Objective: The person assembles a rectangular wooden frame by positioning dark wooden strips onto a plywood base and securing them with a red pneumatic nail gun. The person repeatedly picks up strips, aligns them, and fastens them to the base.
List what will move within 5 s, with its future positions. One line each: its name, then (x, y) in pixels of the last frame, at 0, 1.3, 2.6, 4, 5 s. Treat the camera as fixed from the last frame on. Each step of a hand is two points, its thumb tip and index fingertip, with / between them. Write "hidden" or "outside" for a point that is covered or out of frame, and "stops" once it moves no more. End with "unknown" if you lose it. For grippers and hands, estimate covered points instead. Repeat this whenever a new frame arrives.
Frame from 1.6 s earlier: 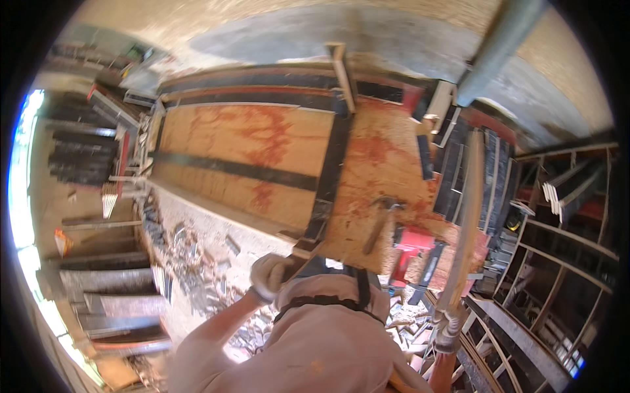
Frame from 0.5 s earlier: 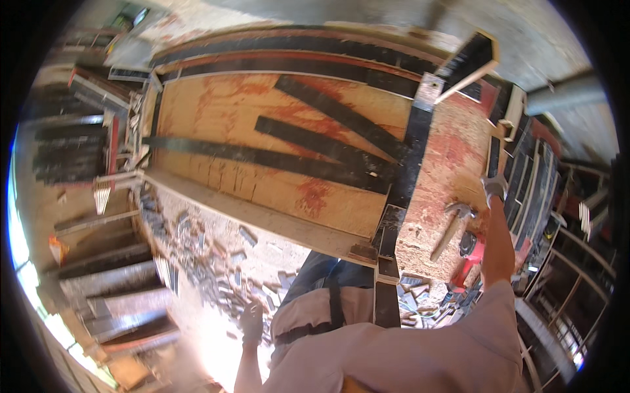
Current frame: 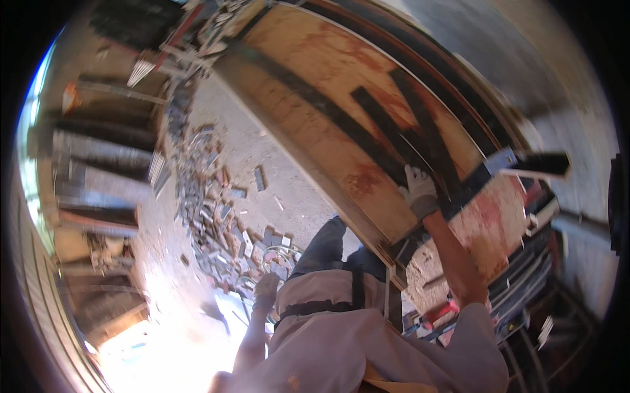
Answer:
red pneumatic nail gun: (440, 314) (440, 314) (440, 314) (440, 314) (555, 291)
long black wooden strip: (320, 103) (370, 36) (431, 36) (417, 4) (446, 38)
short black wooden piece: (415, 149) hidden (432, 151) stops
left hand: (278, 281)/(278, 277) (387, 47)/(396, 45) outside (560, 130)/(560, 129) (567, 152)/(565, 152)
right hand: (407, 187)/(414, 162) (522, 294)/(523, 292) (569, 169)/(565, 173) (507, 262)/(514, 270) (538, 293)/(535, 293)

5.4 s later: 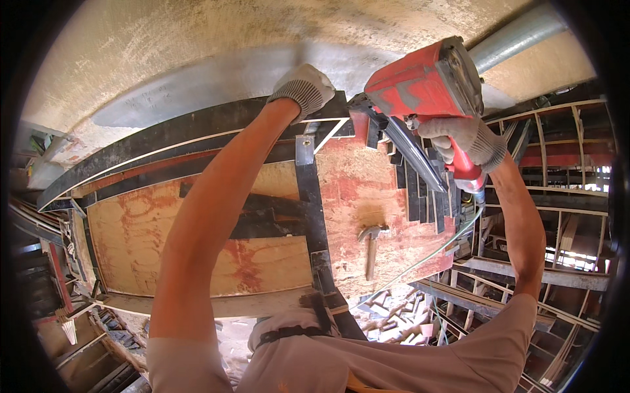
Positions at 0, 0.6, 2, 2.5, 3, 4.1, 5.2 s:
red pneumatic nail gun: (425, 96) (418, 85) (401, 74) (409, 70) hidden (328, 254) (332, 176)
long black wooden strip: (182, 130) (183, 129) (184, 128) (182, 126) (169, 119) stops
short black wooden piece: (253, 219) (253, 219) (253, 219) (253, 219) (253, 219) (327, 145) (329, 145)
left hand: (326, 91)/(328, 91) (325, 90)/(325, 90) (321, 88)/(318, 89) (322, 85)/(315, 86) (249, 258)/(242, 245) (335, 152)/(339, 151) (337, 152)/(336, 148)
right hand: (420, 130)/(420, 129) (420, 121)/(420, 118) (402, 96)/(397, 108) (409, 94)/(405, 110) (407, 287)/(404, 288) (308, 263)/(305, 269) (314, 174)/(310, 178)

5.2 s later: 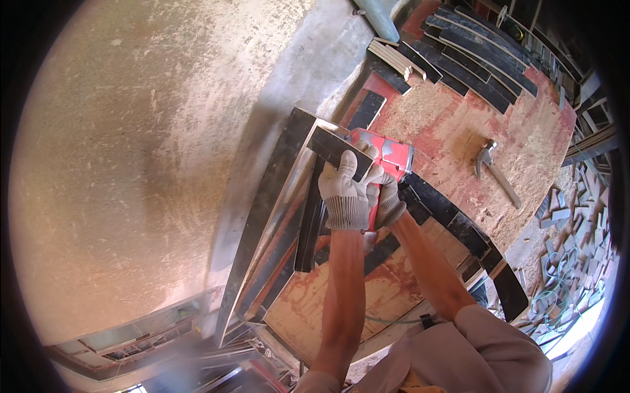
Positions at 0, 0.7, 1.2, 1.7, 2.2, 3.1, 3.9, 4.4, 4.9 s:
red pneumatic nail gun: (382, 162) (432, 146) (354, 47) (340, 47) (345, 40) hidden (534, 163) (544, 153) (545, 153)
short black wooden piece: (340, 153) (344, 152) (356, 135) (363, 130) (361, 128) (334, 156) stops
left hand: (347, 153)/(352, 145) (308, 152)/(340, 146) (297, 137)/(333, 134) (306, 133)/(334, 137) (301, 136)/(339, 134) outside (574, 229)/(572, 223) (580, 225)/(577, 219) (581, 212)/(574, 209)
right hand: (370, 175)/(370, 181) (413, 169)/(395, 165) (346, 119)/(355, 121) (332, 132)/(336, 127) (337, 126)/(347, 124) unknown

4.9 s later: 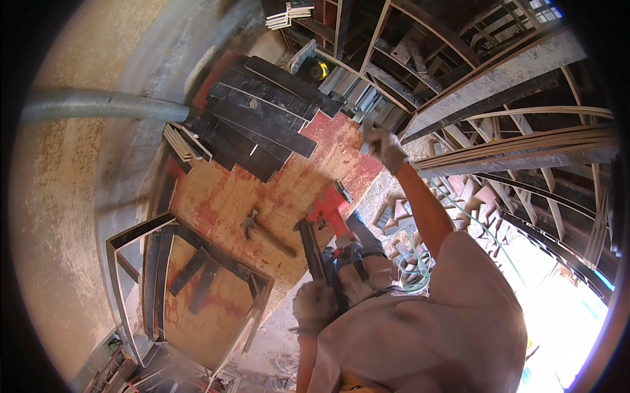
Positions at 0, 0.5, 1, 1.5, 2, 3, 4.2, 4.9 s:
red pneumatic nail gun: (328, 206) (329, 206) (329, 206) (329, 206) (329, 206) (332, 205) (201, 279) (93, 246)
silver strip of nails: (366, 143) (340, 183) (309, 229) (319, 254) (302, 265) (307, 243) (162, 328) hidden
silver strip of nails: hidden hidden hidden (297, 287) (297, 274) hidden (197, 323) hidden
left hand: (327, 287)/(319, 282) (284, 252)/(291, 251) (272, 273)/(279, 266) (270, 277)/(286, 267) (273, 266)/(291, 257) (324, 262)/(317, 257) (223, 340)/(196, 322) (141, 288)/(144, 281)
right hand: (373, 130)/(369, 144) (356, 144)/(373, 140) (318, 222)/(320, 224) (329, 250)/(332, 255) (311, 261)/(313, 255) (332, 201)/(335, 193) (209, 329)/(210, 325) (111, 302)/(114, 300)

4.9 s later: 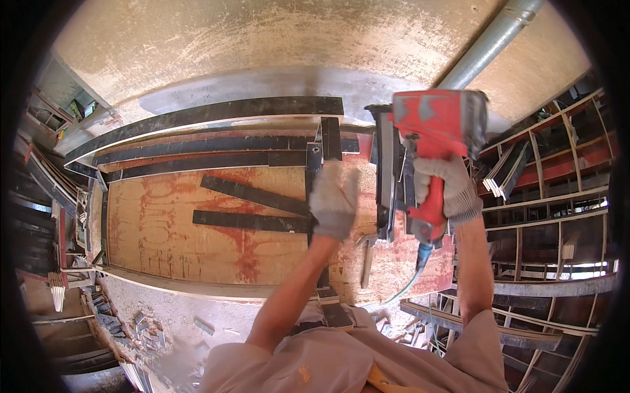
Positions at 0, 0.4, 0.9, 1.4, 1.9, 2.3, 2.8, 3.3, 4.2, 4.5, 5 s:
red pneumatic nail gun: (436, 128) (380, 94) (407, 109) (424, 288) (398, 303) (398, 287) (391, 304) (390, 298) (389, 299) (390, 295) (390, 294)
medium black wooden strip: (256, 195) (256, 195) (256, 195) (240, 190) (256, 212) (257, 222) (268, 224) (335, 227) (335, 222) stops
left hand: (355, 176)/(341, 172) (328, 138)/(340, 146) (312, 165)/(325, 174) (290, 195)/(263, 211) (255, 214)/(264, 214) (242, 218)/(256, 217) (288, 268)/(289, 257) (335, 272)/(316, 249) stops
right hand: (418, 161)/(416, 164) (373, 125)/(375, 123) (395, 140)/(403, 146) (406, 299)/(408, 292) (384, 319)/(386, 316) (386, 309)/(389, 309) (377, 326)/(380, 327) (379, 320)/(381, 321) (380, 319)/(383, 320) (381, 317)/(384, 316) (381, 315)/(385, 313)

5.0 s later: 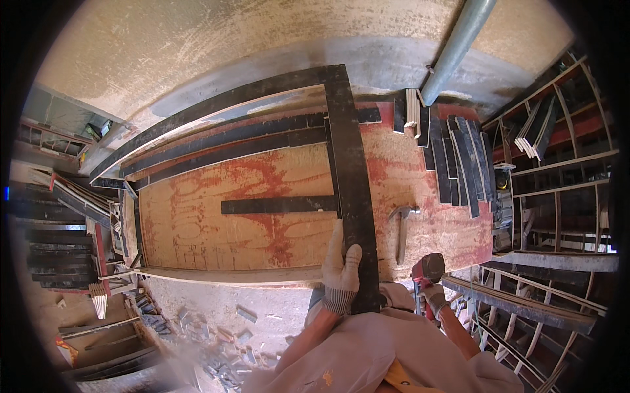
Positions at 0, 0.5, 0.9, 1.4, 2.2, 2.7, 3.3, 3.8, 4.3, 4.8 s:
red pneumatic nail gun: (427, 270) (446, 156) (406, 77) (380, 61) (503, 268) (408, 346) (382, 325) (378, 323) (375, 325) (368, 324)
medium black wooden strip: (353, 192) (356, 188) (354, 186) (355, 187) (353, 208) (364, 239) (363, 247) stops
left hand: (357, 247)/(339, 224) (357, 244)/(340, 219) (356, 244)/(339, 219) (357, 244)/(342, 219) (360, 273)/(372, 257) (362, 266)/(385, 271) (369, 268)/(387, 273) (367, 265)/(385, 271) (368, 266)/(386, 271) (362, 262)/(385, 266)
right hand: (418, 294)/(421, 292) (435, 186)/(434, 182) (400, 116)/(409, 117) (382, 100)/(384, 99) (465, 276)/(464, 283) (389, 349)/(386, 343) (374, 328)/(367, 327) (370, 326)/(364, 324) (368, 324)/(363, 322) (363, 326)/(359, 323)

